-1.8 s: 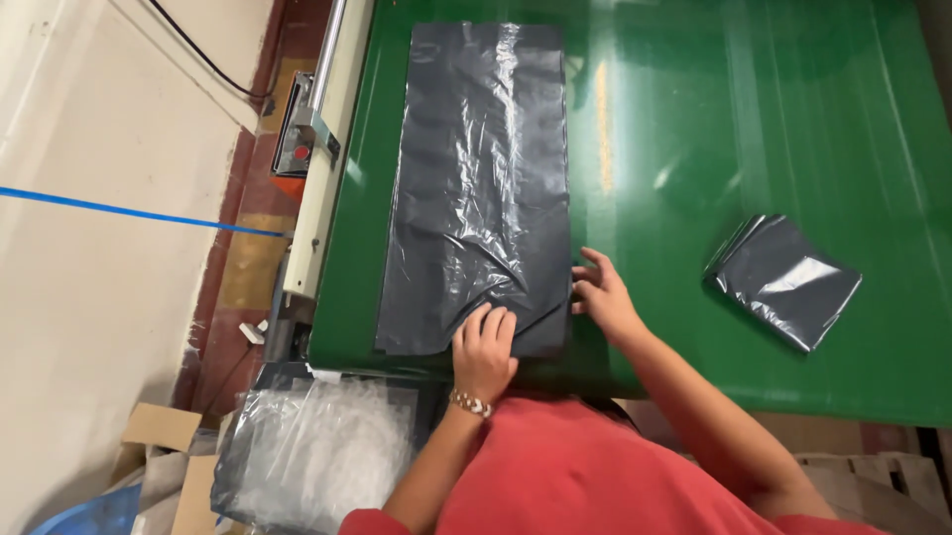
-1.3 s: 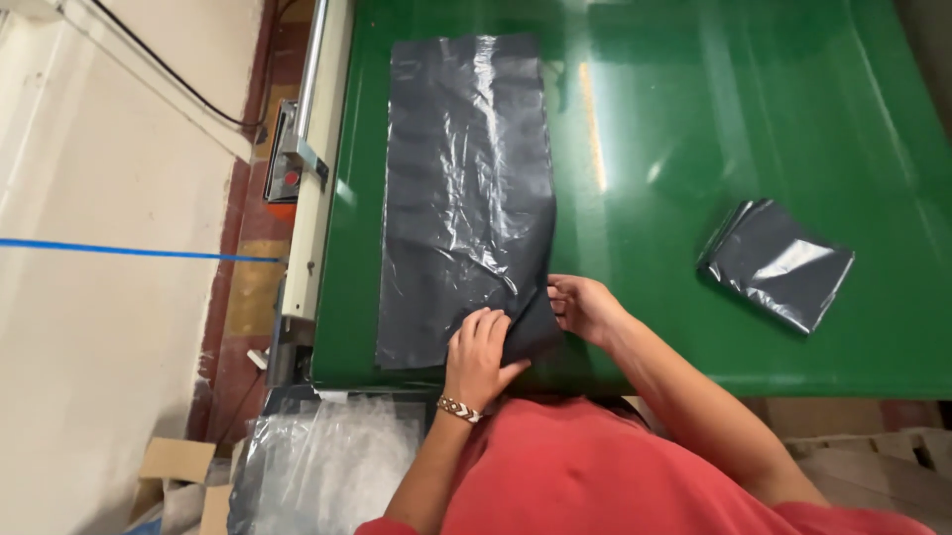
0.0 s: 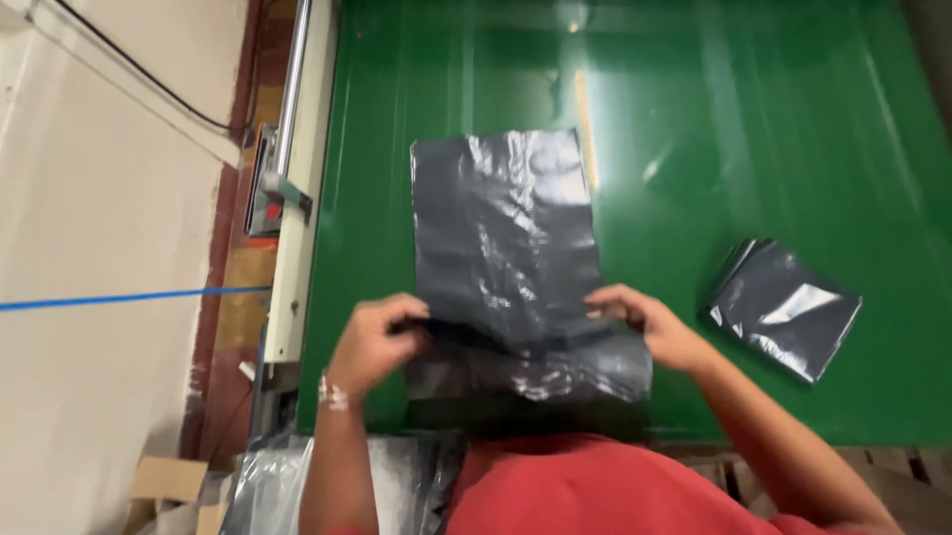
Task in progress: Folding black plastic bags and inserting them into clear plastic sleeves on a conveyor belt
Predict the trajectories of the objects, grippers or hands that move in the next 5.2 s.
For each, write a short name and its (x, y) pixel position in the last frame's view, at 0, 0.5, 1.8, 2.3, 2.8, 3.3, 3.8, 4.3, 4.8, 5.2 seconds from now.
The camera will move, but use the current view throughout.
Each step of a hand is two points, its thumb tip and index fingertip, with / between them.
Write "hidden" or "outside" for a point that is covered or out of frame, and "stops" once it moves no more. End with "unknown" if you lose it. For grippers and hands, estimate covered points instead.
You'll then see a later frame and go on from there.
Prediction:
black plastic bag: (513, 267) (506, 243) (513, 224) (501, 248) (524, 247) (503, 258) (542, 289) (556, 289) (586, 300) (823, 309)
left hand: (427, 338)/(430, 319) (430, 196)/(424, 187) (513, 216)/(514, 209) (387, 213)/(450, 216) (483, 229)/(462, 201) (499, 299)/(468, 252) (535, 377)/(515, 371) (510, 280)/(497, 290) (562, 282)/(553, 274) (776, 276)/(768, 247)
right hand: (600, 352)/(588, 303) (575, 202)/(578, 197) (540, 157)/(540, 140) (582, 240)/(576, 222) (545, 246)/(542, 216) (533, 243)/(546, 198) (526, 377)/(519, 364) (590, 292)/(579, 297) (605, 324)/(610, 311) (859, 312)/(929, 293)

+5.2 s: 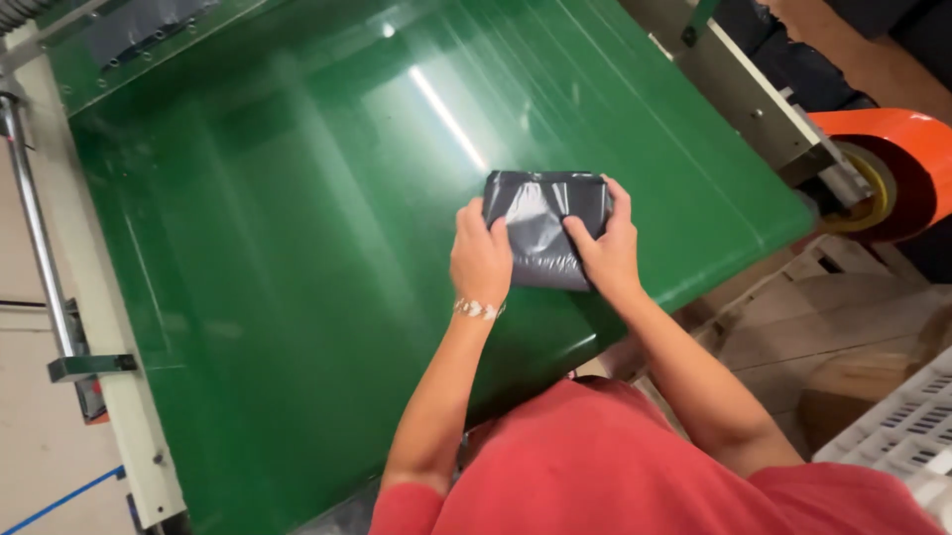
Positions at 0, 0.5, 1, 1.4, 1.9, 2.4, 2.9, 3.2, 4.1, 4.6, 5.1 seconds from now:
black plastic bag: (546, 227) (559, 231) (568, 224) (462, 293) (480, 268) (492, 244) (481, 318) (539, 343) (497, 339) (480, 345) (480, 387)
stack of folded black bags: (546, 238) (561, 237) (570, 230) (461, 300) (477, 281) (488, 257) (478, 326) (538, 345) (499, 342) (482, 348) (482, 389)
clear plastic sleeve: hidden hidden hidden hidden outside outside (266, 488) (367, 330) (360, 338) (359, 339) (376, 345)
left hand: (499, 220)/(480, 200) (534, 211)/(494, 204) (551, 227)/(521, 212) (359, 492)/(347, 492) outside outside (297, 448)/(303, 450) (441, 323)/(423, 316) (433, 311)/(418, 310) (433, 312)/(430, 310) (445, 315)/(407, 308)
right hand: (569, 216)/(607, 173) (585, 219)/(617, 182) (564, 237)/(518, 185) (448, 303)/(458, 294) (455, 286)/(468, 280) (470, 263)/(483, 254) (457, 325)/(461, 318) (524, 340)/(531, 333) (496, 323)/(502, 316) (478, 331)/(481, 313) (463, 370)/(464, 332)

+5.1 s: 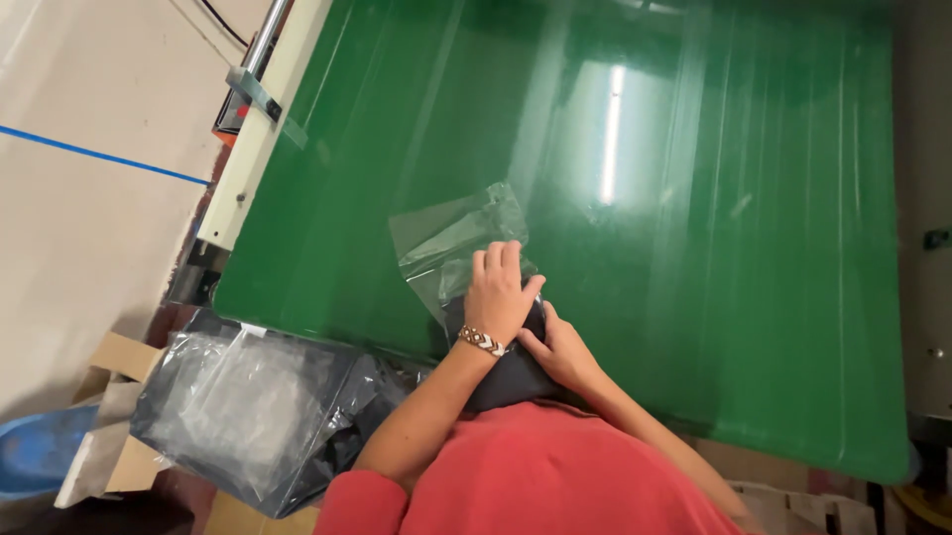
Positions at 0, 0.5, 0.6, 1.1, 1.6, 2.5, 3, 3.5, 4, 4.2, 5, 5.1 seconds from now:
black plastic bag: (506, 357) (505, 357) (506, 357) (515, 332) (519, 340) (448, 242) stops
stack of folded black bags: (506, 360) (505, 360) (506, 360) (515, 335) (520, 341) (448, 245) stops
clear plastic sleeve: (464, 256) (468, 254) (473, 254) (487, 268) (497, 307) (489, 252) (453, 250) (453, 250) (453, 250) (453, 250) (460, 245) (460, 244)
small white paper label: hidden hidden hidden hidden hidden hidden hidden (229, 314) (356, 344) (450, 344) (514, 320) (505, 313)
left hand: (538, 281)/(517, 250) (563, 275)/(561, 284) (570, 281)/(566, 290) (462, 323)/(442, 327) (467, 373)/(460, 371) (264, 352)/(262, 348) (261, 300)/(238, 302) (218, 317)/(222, 319) (328, 338)/(321, 346) (427, 340)/(411, 339) (467, 282)/(456, 284) (462, 277)/(453, 280)
right hand: (517, 333)/(536, 306) (525, 339)/(538, 332) (527, 340)/(538, 336) (560, 279)/(561, 281) (578, 341)/(590, 349) (601, 295)/(613, 279) unknown

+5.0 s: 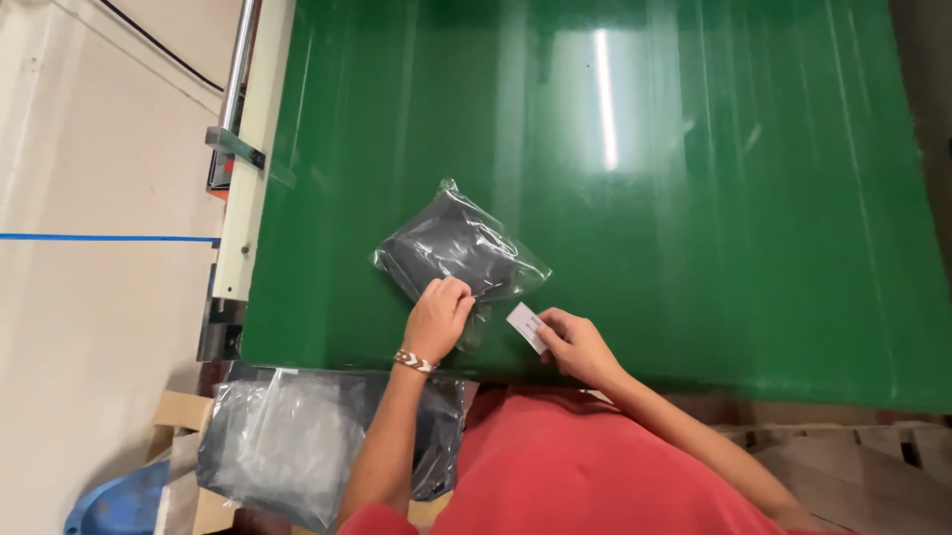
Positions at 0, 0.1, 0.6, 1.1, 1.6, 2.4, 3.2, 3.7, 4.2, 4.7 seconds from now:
black plastic bag: (449, 253) (448, 253) (442, 249) (446, 252) (439, 251) (444, 247) (460, 263) (467, 275) outside outside
stack of folded black bags: (449, 256) (448, 256) (442, 252) (445, 255) (439, 254) (444, 250) (460, 265) (465, 276) outside outside
clear plastic sleeve: (461, 262) (460, 261) (447, 252) (451, 257) (443, 256) (447, 252) (466, 266) (472, 275) outside outside
small white paper label: (528, 327) (518, 322) (490, 296) (524, 315) (488, 310) (469, 272) (452, 256) (451, 265) outside outside
left hand: (474, 297)/(465, 301) (468, 294)/(461, 299) (483, 316)/(459, 301) (476, 302)/(468, 306) (448, 286)/(450, 293) (470, 309)/(461, 310) (508, 250)/(517, 220) (541, 251)/(541, 250) outside outside
right hand: (540, 331)/(529, 329) (528, 324)/(519, 322) (499, 299)/(496, 291) (528, 317)/(526, 322) (496, 311)/(498, 318) (483, 270)/(488, 282) (474, 267)/(483, 287) (515, 357)/(515, 355) outside outside

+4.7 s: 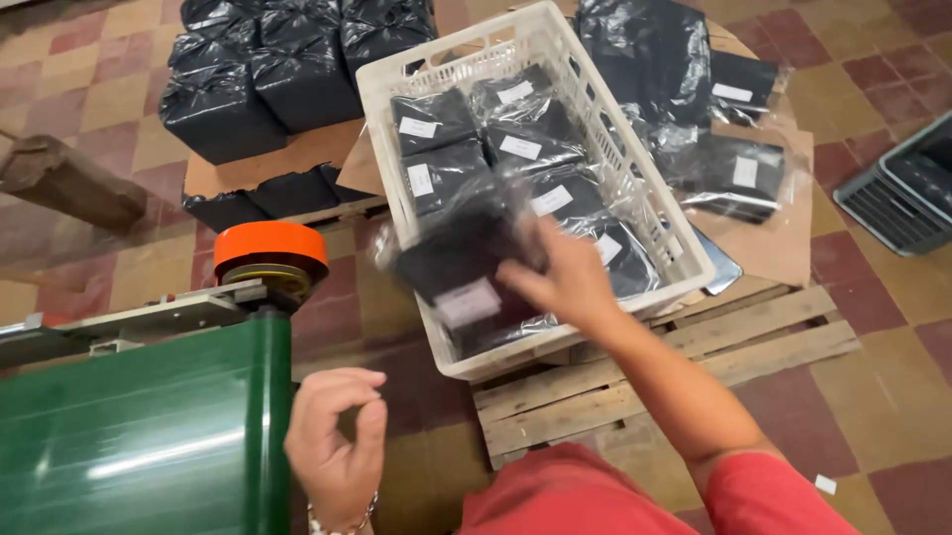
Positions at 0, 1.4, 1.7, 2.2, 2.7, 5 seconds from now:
left hand: (372, 400)/(375, 403) (486, 248)/(469, 214) (334, 515)/(315, 494) outside outside outside
right hand: (503, 271)/(525, 252) (488, 213)/(467, 188) (432, 261)/(404, 233) outside outside outside

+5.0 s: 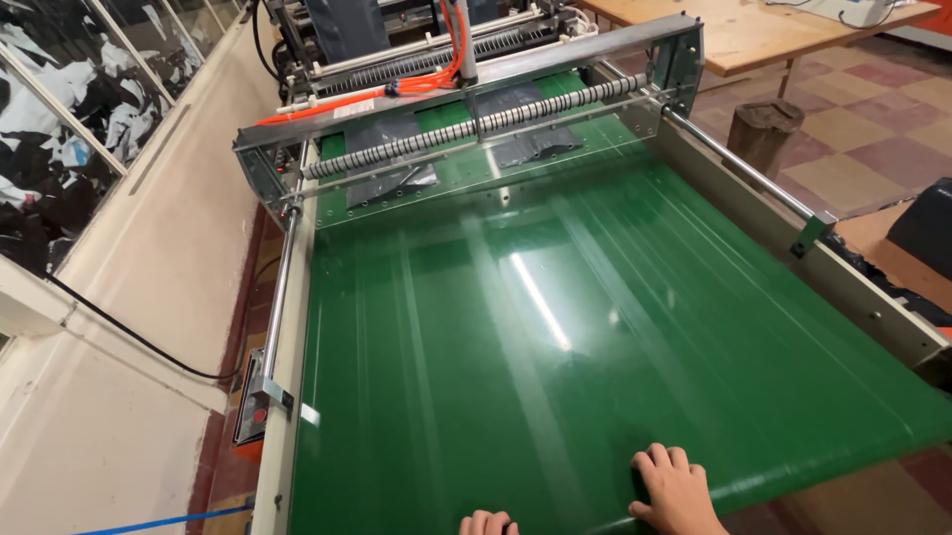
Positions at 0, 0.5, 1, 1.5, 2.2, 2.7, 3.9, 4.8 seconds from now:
black plastic bag: hidden hidden hidden hidden hidden hidden (628, 281) (653, 338)
left hand: (509, 524)/(508, 529) (514, 523)/(508, 522) (511, 526)/(507, 525) (509, 524)/(508, 524) (527, 528)/(526, 525) (596, 496)/(595, 489) (680, 479)/(674, 438) (694, 515)/(682, 461)
right hand: (635, 511)/(640, 467) (634, 506)/(637, 467) (634, 506)/(637, 467) (634, 507)/(637, 468) (656, 489)/(656, 463) (707, 437)/(709, 415) (757, 361)/(791, 348) (769, 416)/(816, 415)

